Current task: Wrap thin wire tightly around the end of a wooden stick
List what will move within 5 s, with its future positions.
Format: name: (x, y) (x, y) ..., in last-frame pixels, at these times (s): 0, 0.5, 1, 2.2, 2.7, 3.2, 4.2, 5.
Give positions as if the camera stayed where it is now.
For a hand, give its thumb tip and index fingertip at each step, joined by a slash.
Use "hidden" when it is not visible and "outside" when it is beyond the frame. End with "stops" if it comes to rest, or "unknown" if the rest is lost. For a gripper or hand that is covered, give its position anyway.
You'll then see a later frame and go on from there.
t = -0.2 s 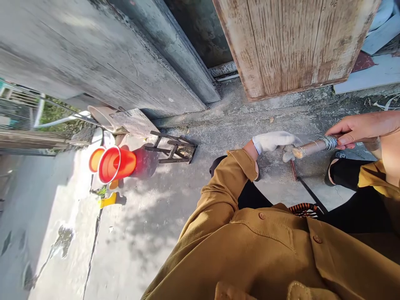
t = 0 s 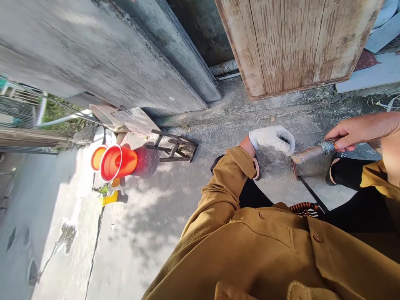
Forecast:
bent wooden stick wrapped with wire: (334, 145) (320, 161) (355, 127) (351, 98) (333, 114) (332, 134) (329, 123) (321, 145)
small gray lump: (292, 144) (299, 114) hidden (296, 129) hidden hidden hidden hidden
left hand: (293, 155)/(290, 155) (306, 108)/(306, 112) (278, 107)/(280, 110) (303, 113)/(303, 123) (305, 132)/(306, 134) (297, 126)/(298, 128) (302, 125)/(300, 127) (298, 130)/(297, 130)
right hand: (329, 152)/(339, 153) (317, 172)/(328, 165) (345, 133)/(345, 136) (341, 100)/(346, 105) (329, 120)/(333, 120) (330, 140)/(319, 134) (320, 131)/(319, 131) (323, 153)/(316, 154)

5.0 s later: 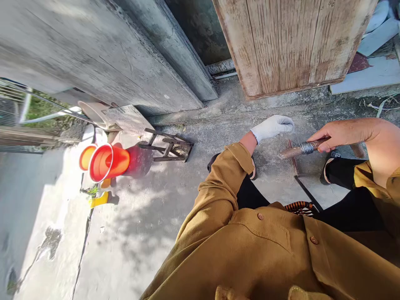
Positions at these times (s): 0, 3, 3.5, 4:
bent wooden stick wrapped with wire: (316, 145) (311, 144) (323, 116) (316, 133)
left hand: (294, 130)/(293, 130) (294, 125)/(292, 129) (308, 136)/(298, 141) (296, 128)/(293, 133)
right hand: (318, 153)/(311, 154) (311, 152)/(306, 153) (319, 121)/(324, 122) (313, 140)/(307, 138)

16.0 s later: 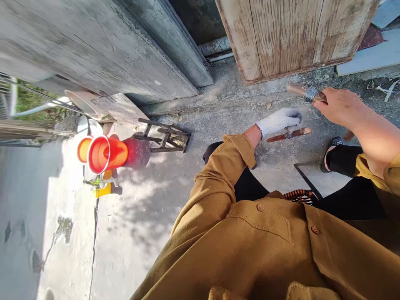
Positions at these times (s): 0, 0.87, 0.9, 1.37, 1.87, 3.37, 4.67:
bent wooden stick wrapped with wire: (320, 98) (321, 89) (323, 87) (330, 79) (371, 72) (373, 75) (314, 94)
thin rusty red metal blade: (289, 135) (292, 100) (294, 98) (308, 119) (323, 82) (314, 70) (312, 46)
small gray lump: (291, 130) (290, 113) (290, 113) (300, 122) (296, 106) (292, 101) (295, 96)
left hand: (300, 122)/(299, 124) (289, 128)/(292, 108) (290, 127)/(290, 108) (297, 126)/(304, 116) (295, 114)/(299, 106) (294, 109)/(296, 95) (296, 95)/(297, 93)
right hand: (315, 105)/(320, 104) (315, 87)/(312, 92) (315, 87)/(312, 92) (320, 70)/(321, 80) (361, 57)/(364, 70) (341, 76)/(356, 75) (301, 104)/(304, 98)

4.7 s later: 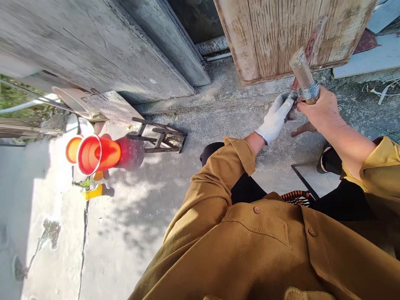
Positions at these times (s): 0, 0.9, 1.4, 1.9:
bent wooden stick wrapped with wire: (311, 96) (305, 107) (327, 97) (313, 139)
thin rusty red metal blade: (310, 48) (276, 131) stops
small gray lump: (292, 97) (275, 114) (288, 125) hidden
left hand: (293, 96)/(294, 94) (271, 98)/(277, 100) (299, 110)/(300, 114) (294, 125)/(293, 126)
right hand: (298, 105)/(302, 99) (293, 117)/(300, 112) (318, 93)/(315, 99) (304, 94)/(315, 97)

